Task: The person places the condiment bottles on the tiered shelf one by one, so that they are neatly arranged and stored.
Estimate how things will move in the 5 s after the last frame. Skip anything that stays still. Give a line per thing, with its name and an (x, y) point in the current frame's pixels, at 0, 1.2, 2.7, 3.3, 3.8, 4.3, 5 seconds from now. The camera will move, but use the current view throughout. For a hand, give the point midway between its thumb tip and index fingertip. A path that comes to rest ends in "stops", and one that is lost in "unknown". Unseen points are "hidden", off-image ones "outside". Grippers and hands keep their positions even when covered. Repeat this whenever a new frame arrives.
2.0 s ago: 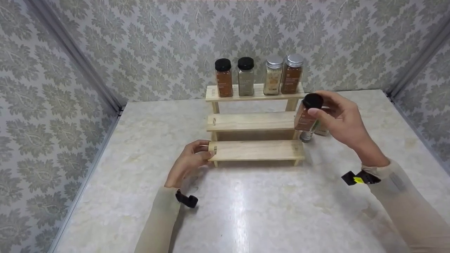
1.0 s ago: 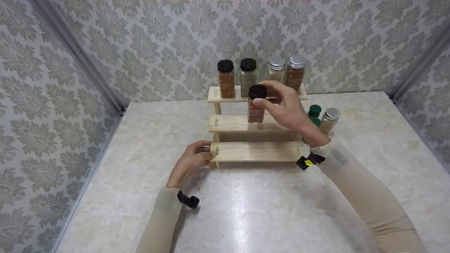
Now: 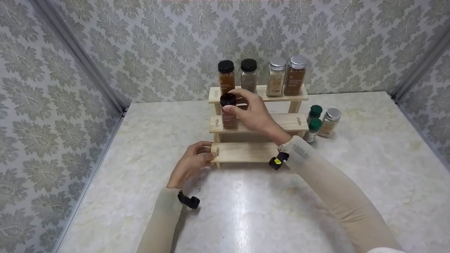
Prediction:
small green-capped bottle of grey spice: (312, 131) (312, 131) (312, 131) (313, 131) (318, 124) (317, 119) (294, 109)
right hand: (222, 99) (249, 100) (310, 119) (310, 121) (315, 114) (311, 108) (288, 98)

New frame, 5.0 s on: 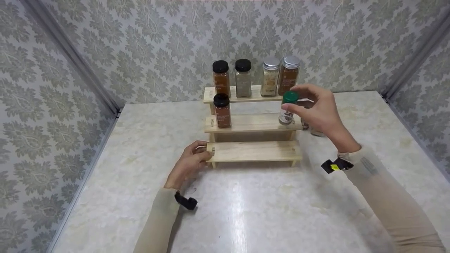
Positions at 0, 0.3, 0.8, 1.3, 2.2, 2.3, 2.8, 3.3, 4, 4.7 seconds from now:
small green-capped bottle of grey spice: (288, 108) (271, 106) (252, 109) (245, 110) stops
right hand: (282, 97) (266, 96) (246, 100) (239, 101) (263, 97) (271, 96) (301, 98) (315, 102) (318, 112) (323, 109)

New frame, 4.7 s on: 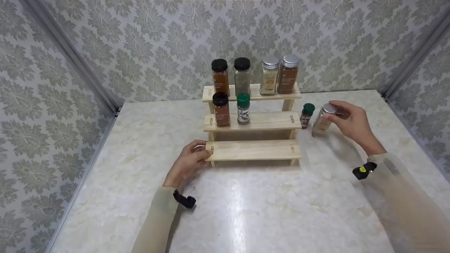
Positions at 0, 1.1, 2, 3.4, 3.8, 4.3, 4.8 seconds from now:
silver-capped jar of pale spice: (324, 119) (313, 104) (274, 104) (269, 107) stops
right hand: (322, 108) (312, 91) (270, 91) (272, 90) (290, 86) (303, 88) (302, 101)

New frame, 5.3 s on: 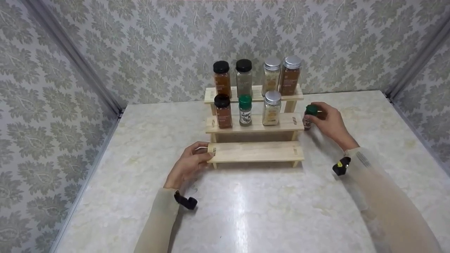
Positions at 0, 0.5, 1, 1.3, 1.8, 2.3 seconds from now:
small green-capped bottle of reddish spice: (309, 117) (313, 113) (321, 107) (321, 104) (307, 103) (293, 106)
right hand: (304, 108) (309, 105) (316, 97) (316, 94) (302, 94) (288, 97)

